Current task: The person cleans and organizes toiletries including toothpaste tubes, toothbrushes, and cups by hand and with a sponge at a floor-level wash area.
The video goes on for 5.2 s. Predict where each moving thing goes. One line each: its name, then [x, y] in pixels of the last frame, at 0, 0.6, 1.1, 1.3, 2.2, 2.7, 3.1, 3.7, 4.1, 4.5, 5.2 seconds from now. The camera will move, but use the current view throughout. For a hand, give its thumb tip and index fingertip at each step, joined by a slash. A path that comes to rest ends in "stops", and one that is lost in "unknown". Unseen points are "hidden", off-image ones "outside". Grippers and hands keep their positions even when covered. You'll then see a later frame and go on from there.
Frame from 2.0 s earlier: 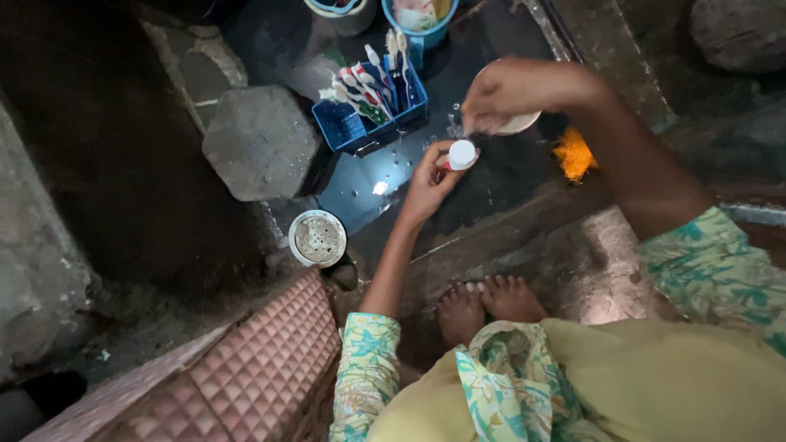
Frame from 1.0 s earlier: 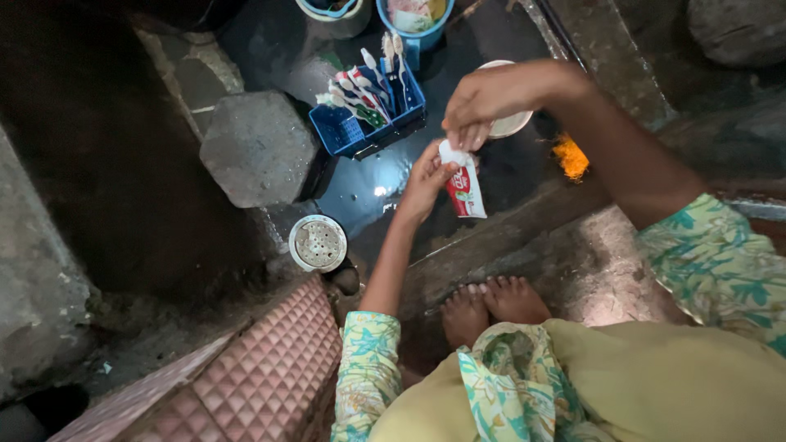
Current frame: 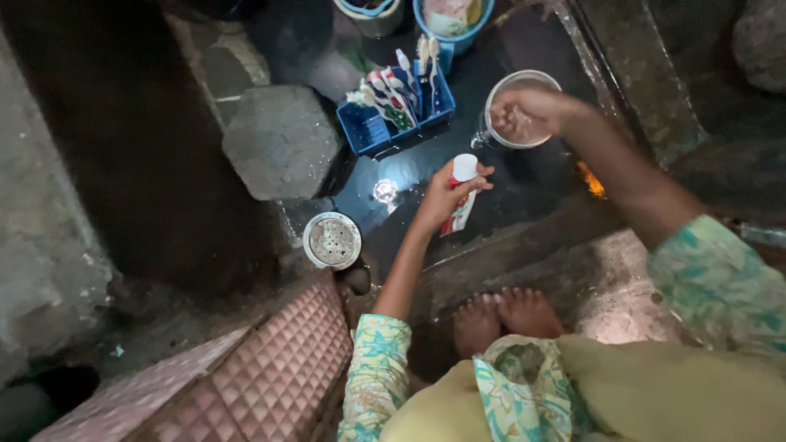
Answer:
red and white toothpaste tube: [462, 196] [468, 187] [478, 157] [481, 154] [491, 152] [492, 164] [489, 176] [488, 167] [489, 168] [489, 162] [480, 169]
left hand: [480, 179]/[479, 168] [482, 186]/[477, 177] [466, 201]/[465, 183] [460, 199]/[465, 187] [441, 189]/[465, 190] [476, 211]/[482, 205] [487, 228]/[494, 220] [475, 203]/[489, 195] [474, 201]/[471, 199] [474, 208]/[476, 200] [492, 216]/[491, 212]
right hand: [492, 120]/[487, 131] [468, 194]/[471, 173] [490, 146]/[487, 115] [496, 129]/[497, 102] [500, 136]/[511, 97] [495, 146]/[495, 109] [489, 159]/[483, 122] [481, 204]/[476, 181] [479, 196]/[476, 178] [480, 191]/[476, 176] [476, 199]/[471, 181]

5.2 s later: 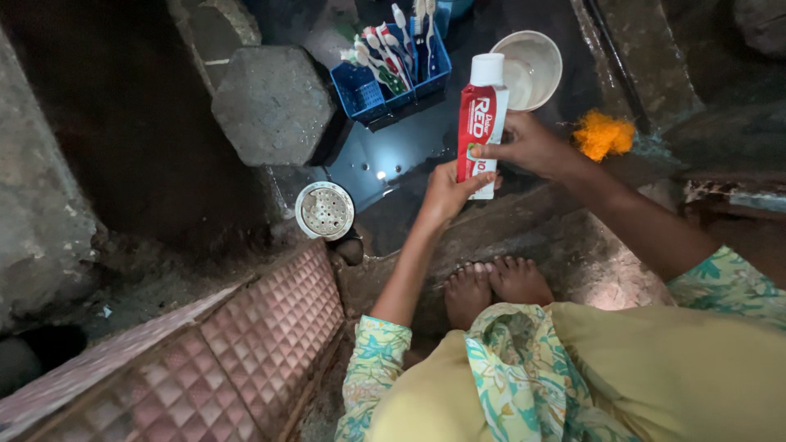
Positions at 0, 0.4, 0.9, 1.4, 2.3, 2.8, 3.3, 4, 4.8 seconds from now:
red and white toothpaste tube: [481, 125] [487, 123] [472, 128] [394, 94] [391, 122] [402, 115] [410, 112] [421, 140] [423, 121]
left hand: [492, 176]/[491, 172] [484, 190]/[492, 169] [462, 179]/[464, 168] [393, 114]/[393, 101] [379, 100]/[376, 98] [382, 98]/[382, 96] [409, 111]/[400, 100] [401, 120]/[399, 109] [414, 117]/[408, 109]
right hand: [477, 156]/[471, 138] [482, 153]/[477, 138] [487, 118]/[479, 101] [395, 89]/[368, 51] [388, 89]/[374, 67] [396, 107]/[386, 72] [406, 81]/[407, 62] [417, 105]/[409, 90] [424, 114]/[418, 95]

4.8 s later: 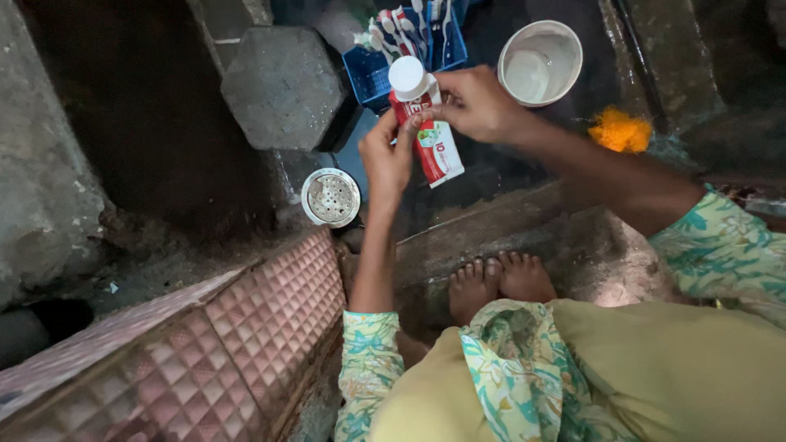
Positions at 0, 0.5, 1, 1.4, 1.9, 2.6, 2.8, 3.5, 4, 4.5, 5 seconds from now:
red and white toothpaste tube: [425, 123] [424, 109] [420, 109] [417, 107] [423, 105] [430, 105] [435, 113] [439, 110] [440, 108] [453, 115] [458, 114]
left hand: [417, 119]/[411, 110] [425, 122]/[421, 110] [421, 122]/[418, 110] [429, 127]/[422, 114] [427, 123]/[427, 118] [434, 137]/[428, 119] [433, 139]/[429, 119] [436, 145]/[425, 146] [446, 150]/[438, 142] [451, 158]/[450, 148] [458, 173]/[461, 157]
right hand: [427, 116]/[421, 97] [433, 116]/[424, 101] [424, 118]/[424, 103] [431, 120]/[423, 117] [432, 119]/[425, 116] [444, 147]/[434, 127] [443, 146]/[441, 127] [446, 152]/[439, 134] [449, 143]/[442, 131] [458, 133]/[450, 124] [467, 127]/[457, 122]

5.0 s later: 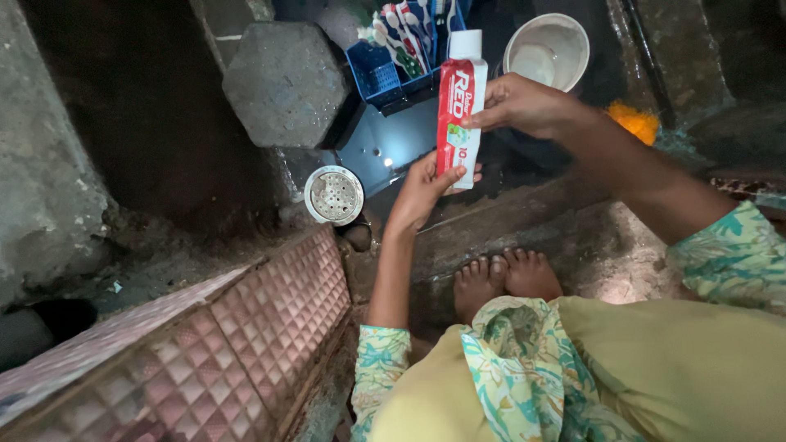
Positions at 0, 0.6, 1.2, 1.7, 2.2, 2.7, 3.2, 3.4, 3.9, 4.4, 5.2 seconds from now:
red and white toothpaste tube: [461, 110] [464, 120] [460, 118] [410, 87] [310, 30] [329, 31] [349, 52] [348, 48] [323, 46] [203, 74] [180, 73]
blue caddy with toothbrushes: [405, 60] [405, 60] [405, 60] [405, 60] [405, 60] [405, 60] [405, 60] [398, 35] [382, 32] [269, 60] [248, 55]
left hand: [461, 169]/[464, 153] [448, 165]/[462, 164] [452, 177]/[457, 166] [404, 144]/[392, 129] [329, 84]/[320, 74] [344, 69]/[330, 56] [358, 76]/[337, 59] [356, 68]/[339, 47] [330, 72]/[323, 57] [214, 100]/[222, 101] [197, 99]/[196, 91]
right hand: [470, 124]/[460, 118] [473, 97]/[469, 94] [469, 96]/[462, 66] [417, 80]/[391, 41] outside [324, 1]/outside outside outside outside outside outside

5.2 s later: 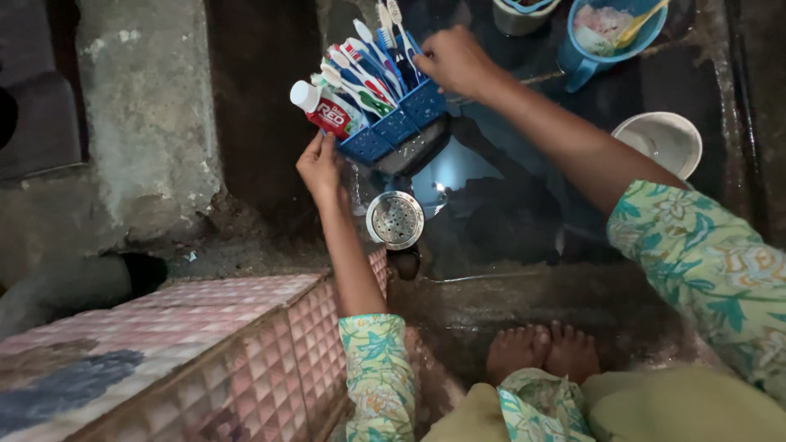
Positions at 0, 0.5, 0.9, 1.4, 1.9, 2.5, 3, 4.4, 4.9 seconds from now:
red and white toothpaste tube: [324, 109] [337, 123] [339, 136] stops
blue caddy with toothbrushes: [382, 104] [385, 106] [389, 119] stops
white plastic tub: [655, 150] [655, 150] [655, 150] [646, 155] [722, 94] [717, 109] [717, 109] [717, 109] [708, 118]
blue plastic mug: [612, 31] [612, 31] [612, 31] [612, 31] [612, 31] [628, 2] [616, 111] [661, 155] [661, 155]
cream mug with blue rim: [524, 14] [524, 14] [524, 14] [524, 14] [524, 14] outside [552, 31] [540, 134] [540, 134]
yellow tube with white cap: [637, 26] [637, 26] [637, 26] [637, 26] [637, 26] [652, 8] [639, 108] [610, 211] [568, 196]
left hand: [330, 134]/[330, 125] [345, 150]/[335, 139] [390, 176]/[363, 167] [569, 157]/[546, 124] [588, 91]/[586, 61] outside [569, 65]/[568, 63] [615, 241]/[626, 238] [581, 195]/[599, 219]
right hand: [415, 58]/[424, 62] [424, 85]/[425, 69] [491, 103]/[498, 80] [615, 180]/[648, 120] [734, 95]/[775, 33] [651, 34]/[655, 26] [662, 153]/[659, 148] [686, 194]/[680, 173] [719, 138]/[686, 140]

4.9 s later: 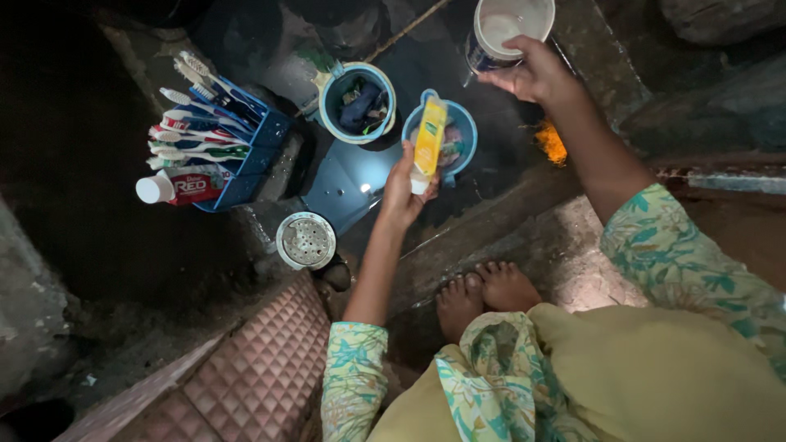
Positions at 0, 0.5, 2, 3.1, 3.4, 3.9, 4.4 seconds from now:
white plastic tub: [511, 27] [521, 51] [553, 52] [533, 55] stops
yellow tube with white cap: [427, 144] [429, 146] [451, 170] [406, 159] [415, 158] [382, 159] [381, 161]
orange scrubber: [551, 142] [551, 142] [551, 142] [445, 171] [451, 186] [457, 165] [408, 199]
left hand: [404, 142]/[433, 156] [438, 163]/[435, 147] [431, 170]/[459, 182] [422, 168]/[421, 160] [421, 165]/[417, 156] [396, 165]/[391, 153] [361, 174]/[390, 146]
right hand: [507, 41]/[491, 54] [515, 83]/[514, 58] [558, 66]/[554, 49] [424, 169]/[437, 142] [431, 167]/[426, 161] [453, 136]/[449, 137] [403, 228]/[388, 193]

